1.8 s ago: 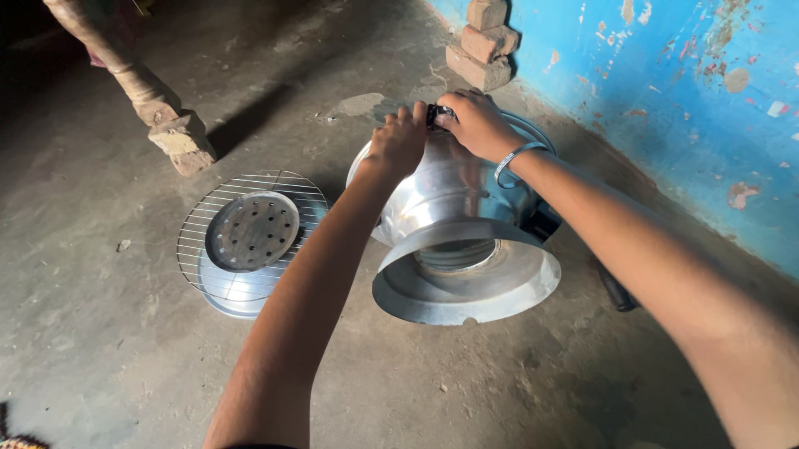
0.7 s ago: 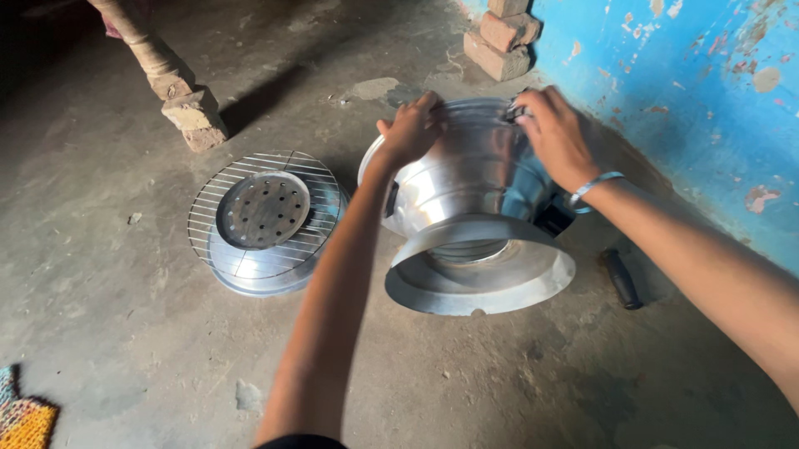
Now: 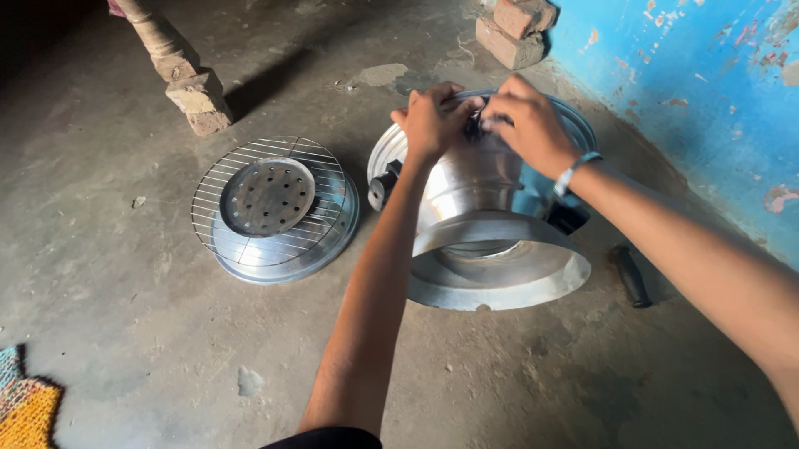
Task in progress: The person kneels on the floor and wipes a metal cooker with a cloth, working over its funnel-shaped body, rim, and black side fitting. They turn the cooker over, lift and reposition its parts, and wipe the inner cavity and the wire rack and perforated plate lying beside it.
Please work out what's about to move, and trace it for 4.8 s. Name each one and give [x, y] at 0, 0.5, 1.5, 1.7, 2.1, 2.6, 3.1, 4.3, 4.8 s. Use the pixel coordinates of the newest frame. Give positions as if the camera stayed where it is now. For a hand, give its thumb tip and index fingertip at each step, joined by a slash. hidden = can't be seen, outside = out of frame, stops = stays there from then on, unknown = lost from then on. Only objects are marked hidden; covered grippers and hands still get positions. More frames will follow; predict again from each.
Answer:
funnel-shaped metal cooker body: [484, 202] [478, 199] [458, 176] [458, 177] [479, 207] [480, 225] [475, 224] [486, 237] [485, 237]
black and white patterned cloth: [478, 122] [498, 116] [575, 137] [568, 120] [518, 99] [492, 121] [490, 125] [488, 162] [473, 177]
left hand: [478, 103]/[459, 97] [462, 100]/[440, 93] [391, 84]/[374, 98] [382, 89]/[368, 106] [366, 158]/[361, 176] [374, 198]/[382, 207] [375, 197]/[386, 202] [422, 174]/[423, 175] [420, 179]/[421, 181]
right hand: [490, 128]/[489, 119] [505, 124]/[507, 113] [579, 144]/[575, 140] [583, 120]/[581, 123] [529, 102]/[536, 99] [503, 121]/[507, 120] [502, 124]/[501, 122] [489, 168]/[490, 159] [475, 185]/[477, 178]

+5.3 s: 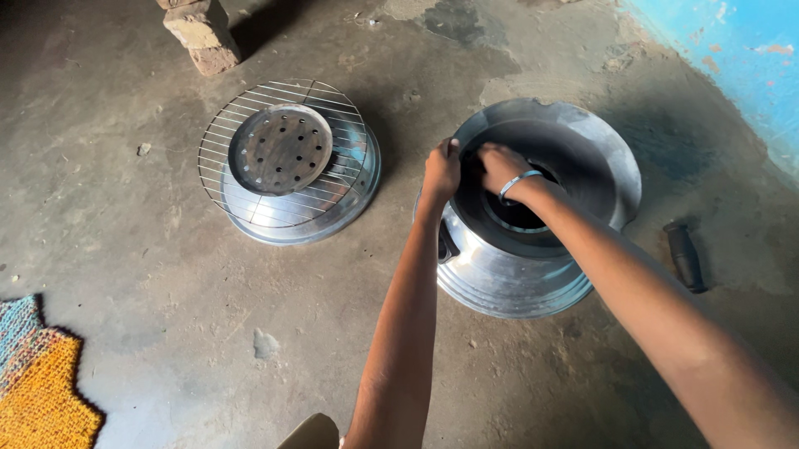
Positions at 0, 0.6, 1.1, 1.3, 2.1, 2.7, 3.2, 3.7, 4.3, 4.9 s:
black and white patterned cloth: [474, 163] [472, 173] [512, 149] [549, 152] [523, 234] [605, 163] [613, 182] [598, 150] [543, 250] [457, 145]
left hand: [455, 139]/[455, 138] [455, 151]/[451, 147] [453, 180]/[448, 170] [451, 179]/[444, 167] [450, 185]/[445, 164] [453, 186]/[445, 160] [455, 185]/[446, 159] [455, 184]/[445, 158] [453, 184]/[444, 161] [445, 164]/[452, 172]
right hand: [487, 173]/[482, 161] [491, 175]/[466, 149] [521, 144]/[514, 142] [557, 149]/[552, 145] [535, 243]/[524, 240] [626, 167]/[614, 165] [625, 175]/[615, 169] [618, 146]/[600, 145] [554, 259]/[545, 249] [456, 143]/[465, 143]

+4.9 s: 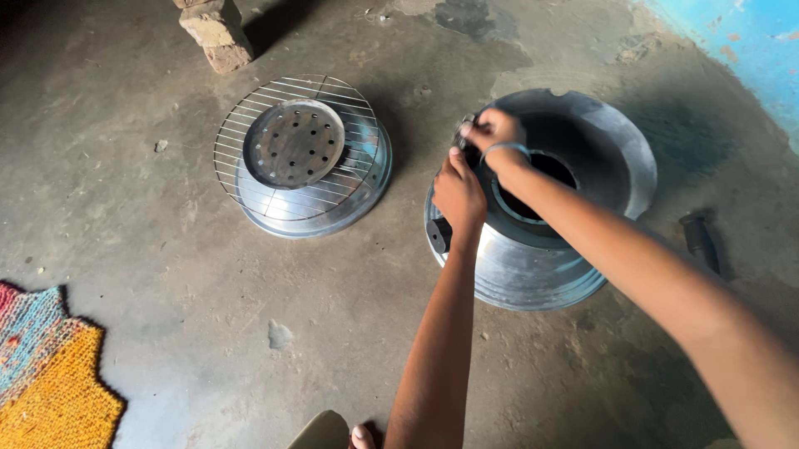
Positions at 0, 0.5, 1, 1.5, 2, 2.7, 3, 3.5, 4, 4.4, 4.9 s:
black and white patterned cloth: [466, 132] [470, 115] [457, 134] [509, 109] [469, 143] [504, 110] [484, 168] [482, 158] [553, 123] [591, 174] [597, 172]
left hand: [453, 148]/[461, 158] [466, 170]/[459, 158] [467, 167]/[460, 161] [467, 167]/[456, 146] [453, 143]/[461, 149] [461, 148]/[456, 146] [455, 142]/[459, 148] [455, 142]/[456, 148] [537, 167]/[516, 135] [544, 171]/[536, 145] [583, 184]/[581, 151]
right hand: [465, 130]/[473, 130] [470, 114]/[477, 104] [457, 137]/[462, 127] [509, 106]/[517, 97] [470, 149]/[472, 149] [503, 106]/[513, 99] [488, 169]/[475, 167] [482, 156]/[475, 154] [565, 119]/[554, 117] [583, 161]/[579, 156] [602, 134]/[607, 133]

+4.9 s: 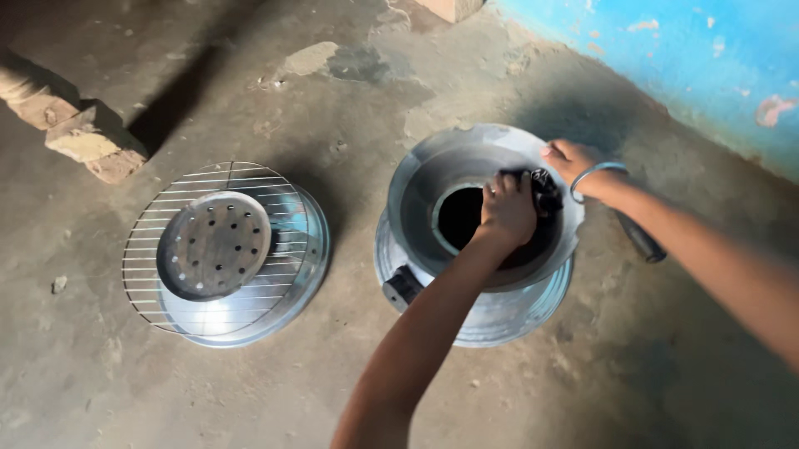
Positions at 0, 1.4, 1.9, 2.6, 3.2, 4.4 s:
funnel-shaped metal cooker body: [478, 232] [499, 218] stops
black and white patterned cloth: [539, 192] [496, 260] [471, 229] [443, 195] hidden [469, 212]
left hand: [528, 205]/[522, 174] [522, 285]/[489, 270] [481, 245]/[457, 232] [454, 205]/[436, 175] [481, 241]/[468, 212] [482, 222]/[464, 195]
right hand: [539, 154]/[546, 151] [586, 145]/[594, 138] [506, 229]/[534, 248] stops

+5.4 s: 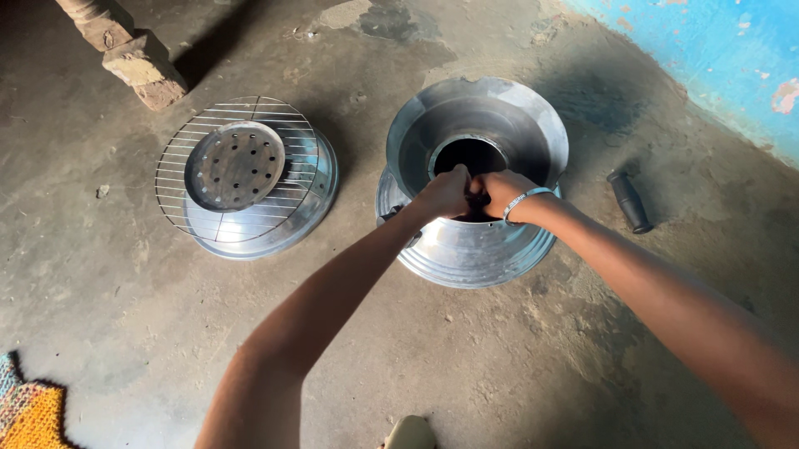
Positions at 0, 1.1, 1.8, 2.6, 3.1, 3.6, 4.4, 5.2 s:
black and white patterned cloth: [476, 200] hidden hidden hidden hidden [511, 102] [495, 141] [527, 131]
left hand: [468, 207]/[467, 182] [462, 202]/[432, 157] stops
right hand: [482, 206]/[474, 193] [526, 159]/[522, 158] [444, 116]/[449, 116] [454, 96]/[451, 93] [545, 153]/[542, 152] [525, 111]/[518, 106] [492, 140]/[477, 127] [538, 124]/[517, 117]

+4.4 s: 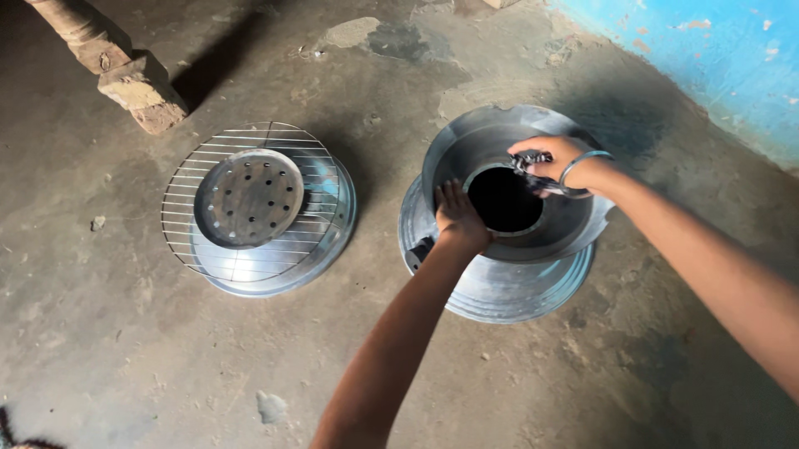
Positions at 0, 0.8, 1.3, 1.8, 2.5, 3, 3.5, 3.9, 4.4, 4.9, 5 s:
black and white patterned cloth: [534, 171] [563, 158] hidden hidden hidden hidden [555, 239] [473, 228] [442, 197] [442, 147] [445, 140]
left hand: [495, 237]/[462, 188] [497, 232]/[463, 186] [499, 231]/[464, 186] [502, 231]/[465, 185] [502, 232]/[465, 185] [500, 230]/[463, 184] [460, 190]/[445, 169] [418, 185]/[425, 187] [419, 187]/[425, 190] [428, 179]/[419, 183] [427, 178]/[420, 179]
right hand: [531, 170]/[514, 156] [574, 151]/[551, 144] [592, 164]/[588, 164] [590, 170]/[586, 169] [592, 218]/[582, 216] [594, 206]/[591, 206] [563, 250]/[551, 249] [471, 236]/[463, 230] [435, 197]/[431, 192] [442, 145]/[440, 142] [446, 138]/[446, 134]

